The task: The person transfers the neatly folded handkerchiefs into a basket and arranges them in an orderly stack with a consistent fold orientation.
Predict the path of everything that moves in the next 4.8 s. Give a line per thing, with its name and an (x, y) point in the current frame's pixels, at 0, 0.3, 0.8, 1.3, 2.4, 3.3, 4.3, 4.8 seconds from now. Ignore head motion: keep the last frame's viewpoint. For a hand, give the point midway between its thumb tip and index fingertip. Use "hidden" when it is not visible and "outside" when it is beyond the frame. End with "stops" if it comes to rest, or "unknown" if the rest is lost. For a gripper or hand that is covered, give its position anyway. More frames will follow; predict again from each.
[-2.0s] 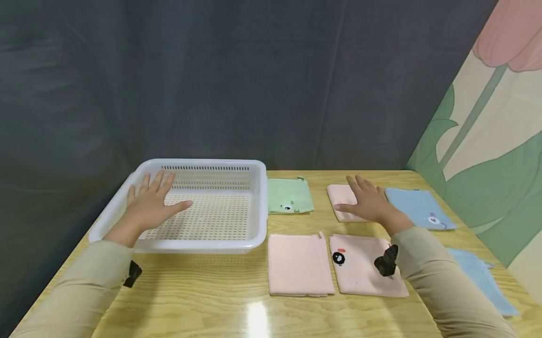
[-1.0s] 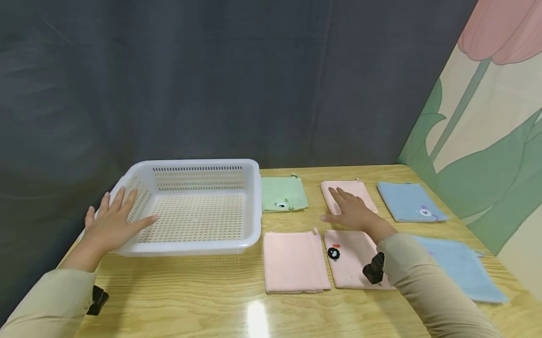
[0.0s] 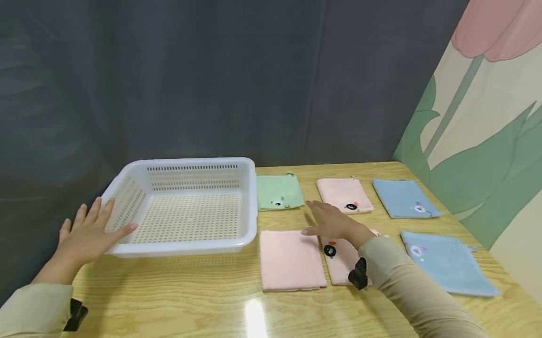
left hand: (128, 211) (126, 212) (116, 213) (112, 213) stops
right hand: (310, 215) (307, 221) (304, 229) (304, 232) (303, 236) (304, 239) (311, 231) (312, 229)

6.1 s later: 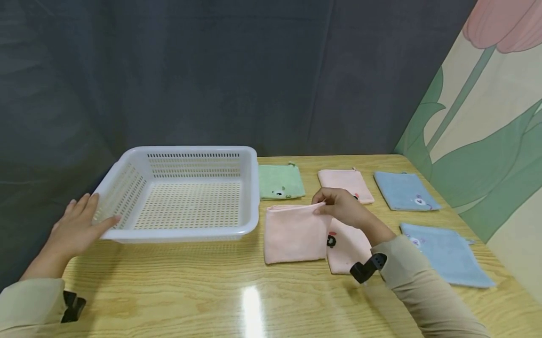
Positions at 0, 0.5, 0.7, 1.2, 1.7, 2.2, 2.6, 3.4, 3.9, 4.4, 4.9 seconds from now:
plain pink folded handkerchief: (296, 235) (297, 229) (297, 227) (297, 220) (297, 215) (293, 206) (288, 199) (269, 190) (254, 188) (241, 185) (233, 181)
right hand: (319, 209) (322, 205) (322, 203) (323, 195) (324, 189) (322, 180) (317, 173) (300, 164) (286, 163) (273, 161) (265, 155)

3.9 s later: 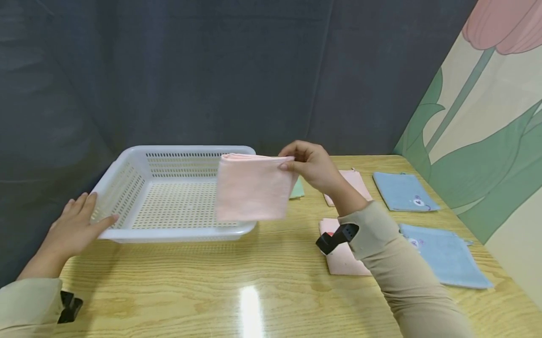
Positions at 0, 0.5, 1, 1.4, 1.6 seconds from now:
plain pink folded handkerchief: (254, 188) (241, 185) (233, 180) (224, 179) (221, 178)
right hand: (286, 163) (272, 161) (265, 155) (259, 155) (255, 155)

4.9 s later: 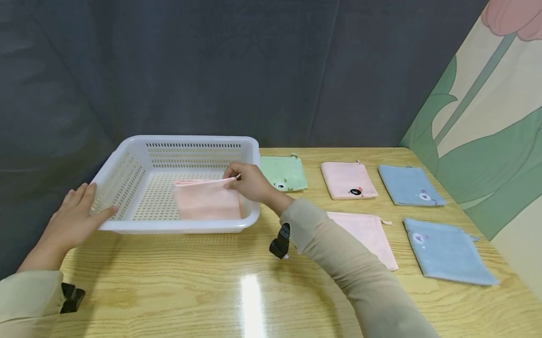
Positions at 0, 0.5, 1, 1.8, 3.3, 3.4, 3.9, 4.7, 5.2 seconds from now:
right hand: (231, 183) (230, 181) (230, 179) (226, 183) (231, 177) (231, 177) (230, 174) (232, 176) (243, 179)

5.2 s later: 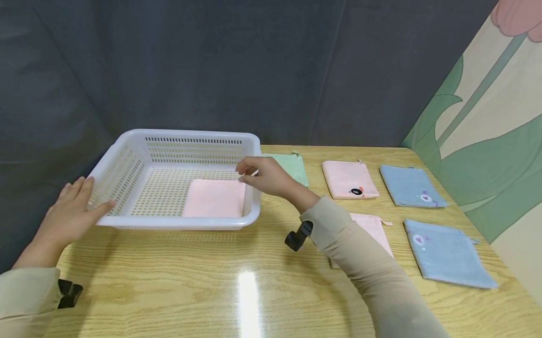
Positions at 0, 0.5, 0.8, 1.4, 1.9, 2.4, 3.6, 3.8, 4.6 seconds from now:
right hand: (244, 177) (262, 183) (270, 185) (287, 189) (301, 192) (316, 196) (345, 212) (350, 215) (367, 218)

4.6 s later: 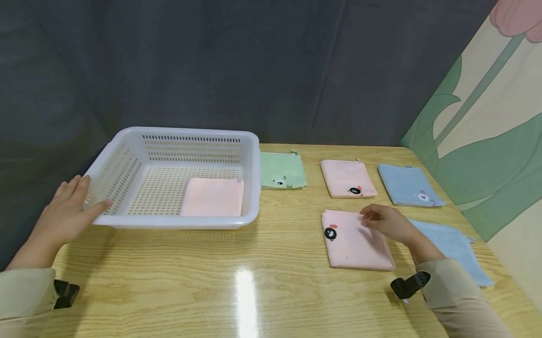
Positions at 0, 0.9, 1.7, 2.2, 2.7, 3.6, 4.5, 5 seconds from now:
pink handkerchief with black emblem: (357, 240) (357, 240) (357, 240) (356, 238) (356, 237) (355, 235) (351, 222) (345, 213)
right hand: (366, 217) (374, 215) (371, 219) (370, 221) (373, 219) (377, 215) (377, 202) (373, 197)

